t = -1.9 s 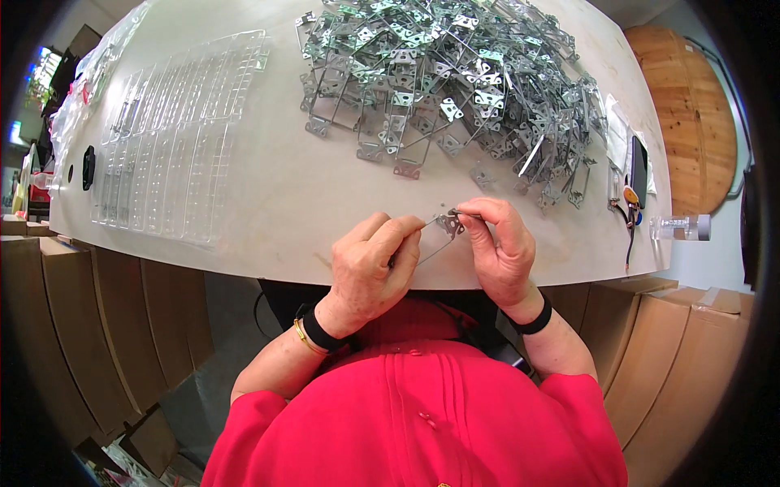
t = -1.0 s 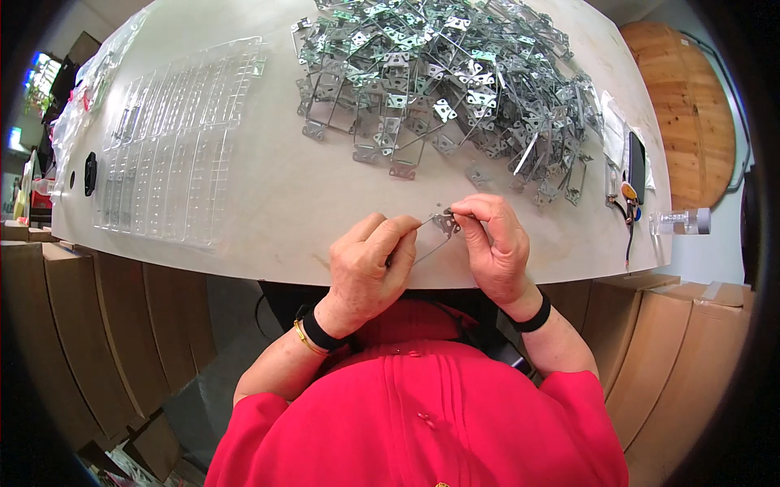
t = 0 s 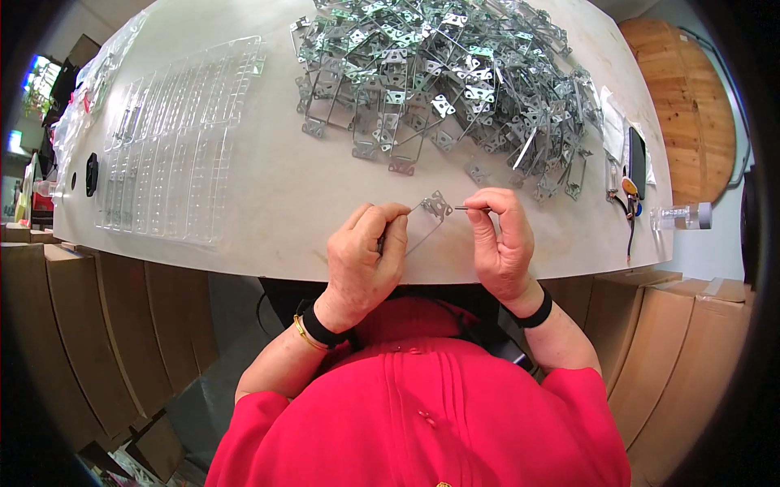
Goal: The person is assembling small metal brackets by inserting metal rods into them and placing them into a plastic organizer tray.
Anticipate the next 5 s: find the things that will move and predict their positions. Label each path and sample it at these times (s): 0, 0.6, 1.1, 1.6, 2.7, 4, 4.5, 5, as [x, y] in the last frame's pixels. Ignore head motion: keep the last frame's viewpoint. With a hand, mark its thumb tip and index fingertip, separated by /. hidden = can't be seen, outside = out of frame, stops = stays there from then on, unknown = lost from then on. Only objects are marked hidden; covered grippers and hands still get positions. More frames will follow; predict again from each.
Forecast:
metal frame bracket: [411, 225] [411, 225] [410, 225] hidden [414, 227] [400, 221] [353, 226] [330, 217]
thin metal rod: [470, 208] [463, 211] [462, 211] [460, 211] [467, 211] [473, 196] stops
right hand: [472, 208]/[474, 201] [463, 211]/[463, 202] [458, 212]/[461, 203] [458, 213]/[458, 202] [464, 212]/[470, 204] [472, 197]/[473, 188] stops

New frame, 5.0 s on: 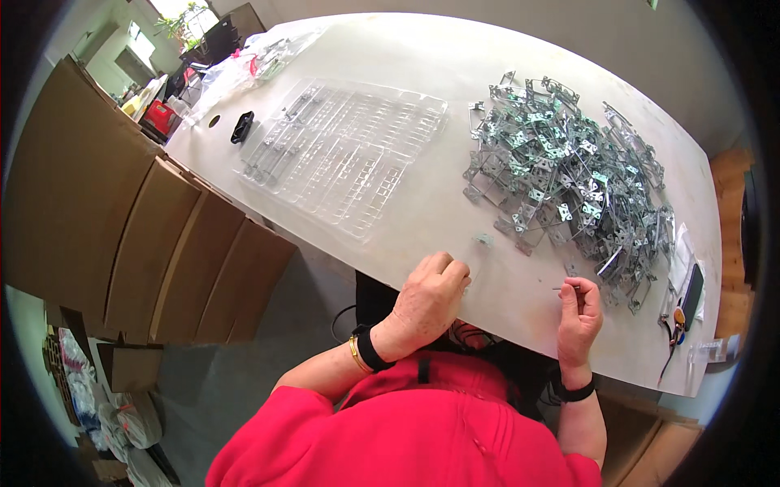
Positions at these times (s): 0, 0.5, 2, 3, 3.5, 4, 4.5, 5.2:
metal frame bracket: [473, 259] [472, 265] [313, 105] [320, 110] stops
thin metal rod: [565, 289] [563, 288] [560, 293] [554, 290] [547, 289] [593, 315] [597, 329] [595, 330]
left hand: [466, 284]/[464, 278] [460, 278]/[458, 272] [305, 118]/[303, 117] [313, 107]/[313, 109] [498, 261]/[494, 246] [502, 307]/[510, 264] [486, 292]/[495, 261] [491, 286]/[501, 264]
right hand: [565, 288]/[567, 283] [564, 287]/[564, 284] [560, 293]/[562, 291] [555, 290]/[558, 287] [548, 291]/[552, 286] [590, 316]/[596, 312] [593, 330]/[600, 327] [590, 332]/[597, 330]

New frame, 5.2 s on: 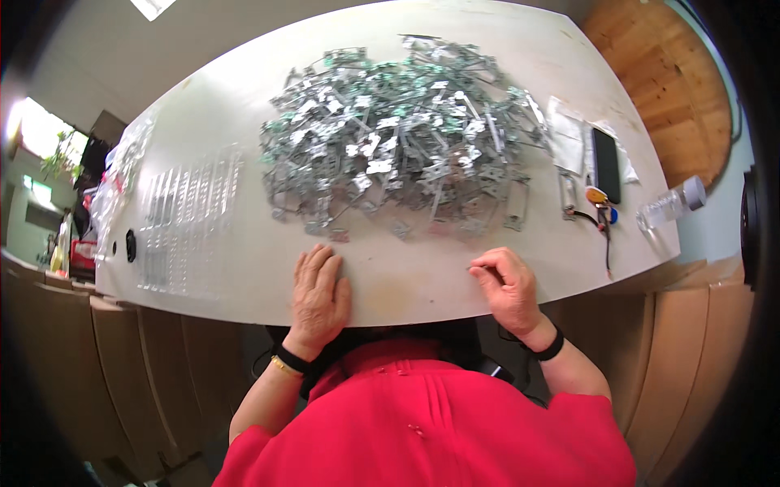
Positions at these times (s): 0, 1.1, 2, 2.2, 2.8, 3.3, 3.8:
metal frame bracket: [316, 211] [314, 213] [311, 225] [330, 261] [349, 283] [340, 282] [351, 270]
thin metal rod: [477, 268] [488, 256] stops
left hand: [342, 281]/[338, 258] [323, 231]/[318, 222] [317, 231]/[310, 235] [337, 281]/[330, 283] [352, 292]/[341, 275] [373, 285]/[377, 271] [329, 269]/[322, 268]
right hand: [473, 273]/[479, 268] [484, 256]/[490, 253] stops

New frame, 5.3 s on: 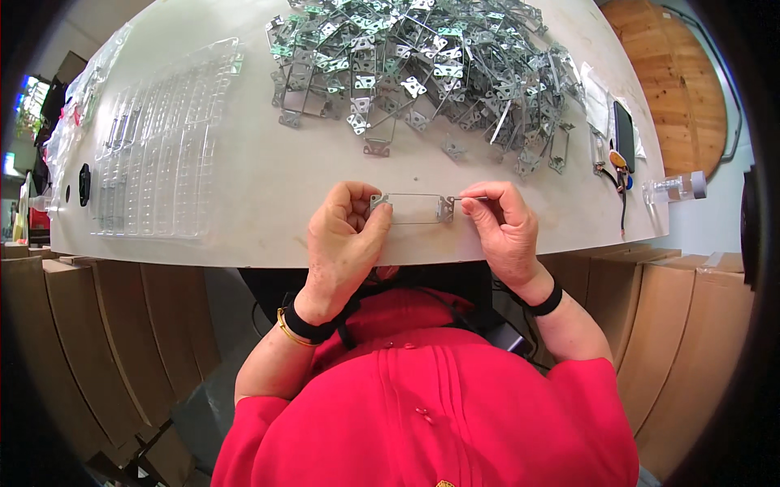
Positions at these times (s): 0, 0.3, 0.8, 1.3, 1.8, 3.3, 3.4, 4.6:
right hand: [465, 202]/[471, 195] [461, 201]/[469, 194] [460, 202]/[465, 192] [459, 201]/[462, 193] [458, 201]/[459, 193] [462, 201]/[463, 191] [462, 201]/[463, 191] [458, 207]/[453, 196]

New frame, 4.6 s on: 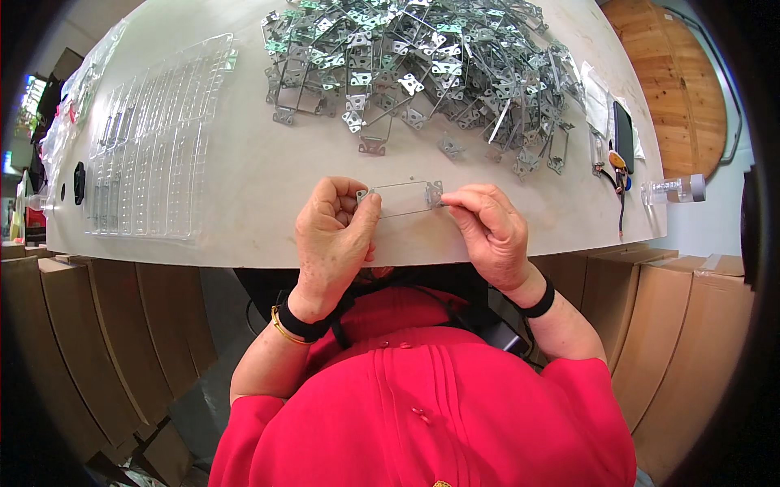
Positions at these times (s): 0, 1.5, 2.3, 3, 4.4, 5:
metal frame bracket: [400, 198] [401, 199] [401, 200] [407, 184] [401, 206] [399, 214]
thin metal rod: [451, 203] [452, 204] [451, 209] [445, 209] [465, 193] [452, 184]
left hand: [376, 196]/[365, 194] [376, 197]/[367, 194] [377, 197]/[367, 193] [379, 201]/[370, 196] [381, 203]/[378, 203] [380, 206]/[377, 209]
right hand: [455, 207]/[451, 196] [451, 209]/[454, 197] [447, 212]/[455, 204] [446, 211]/[454, 203] [461, 198]/[466, 187] [450, 186]/[450, 175]

